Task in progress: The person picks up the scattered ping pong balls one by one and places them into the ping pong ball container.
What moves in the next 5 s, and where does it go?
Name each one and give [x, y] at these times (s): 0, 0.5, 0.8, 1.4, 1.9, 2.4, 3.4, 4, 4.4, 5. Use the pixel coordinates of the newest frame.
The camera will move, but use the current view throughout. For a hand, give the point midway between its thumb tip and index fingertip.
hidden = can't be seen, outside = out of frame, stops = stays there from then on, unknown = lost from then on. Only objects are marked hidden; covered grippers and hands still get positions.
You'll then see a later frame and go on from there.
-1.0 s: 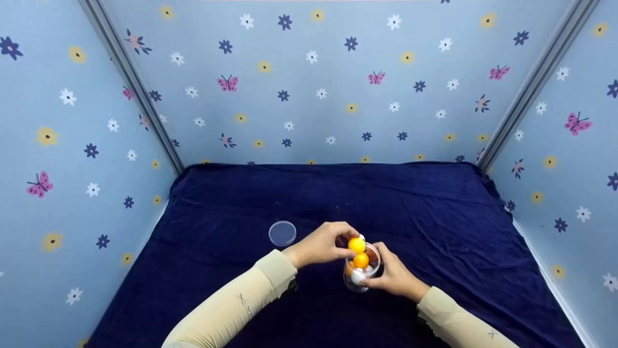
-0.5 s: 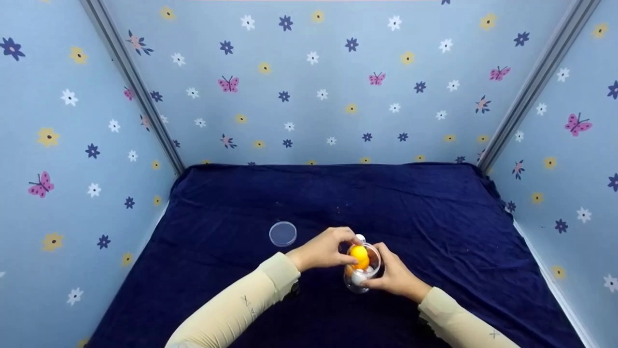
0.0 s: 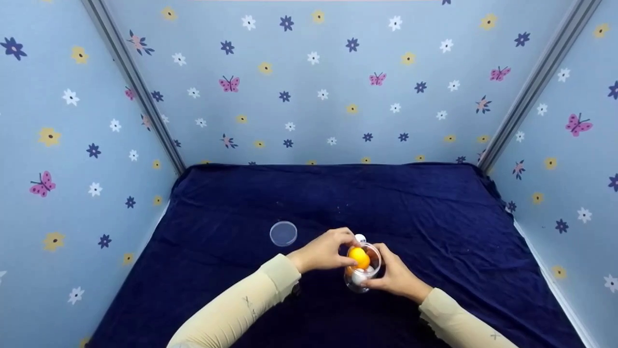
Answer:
white ping pong ball: [360, 239] [360, 239] [360, 239] [360, 239] [360, 239] [360, 239] [358, 238] [363, 228] [367, 225] [369, 225]
right hand: [356, 261] [366, 256] [372, 250] [374, 238] [368, 234] [360, 231] [346, 235] [354, 224] [358, 220] [360, 222]

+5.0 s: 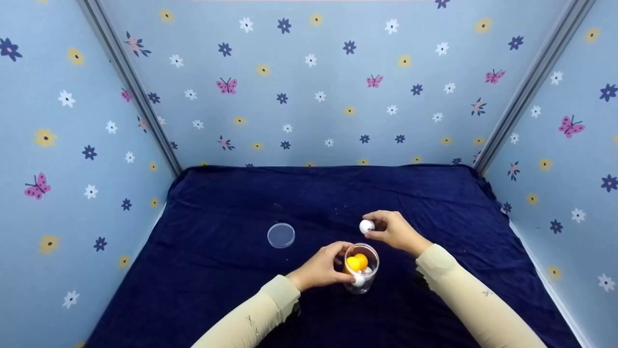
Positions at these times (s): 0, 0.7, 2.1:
white ping pong ball: [367, 226] [368, 233] [365, 261]
right hand: [357, 223] [358, 229] [357, 256]

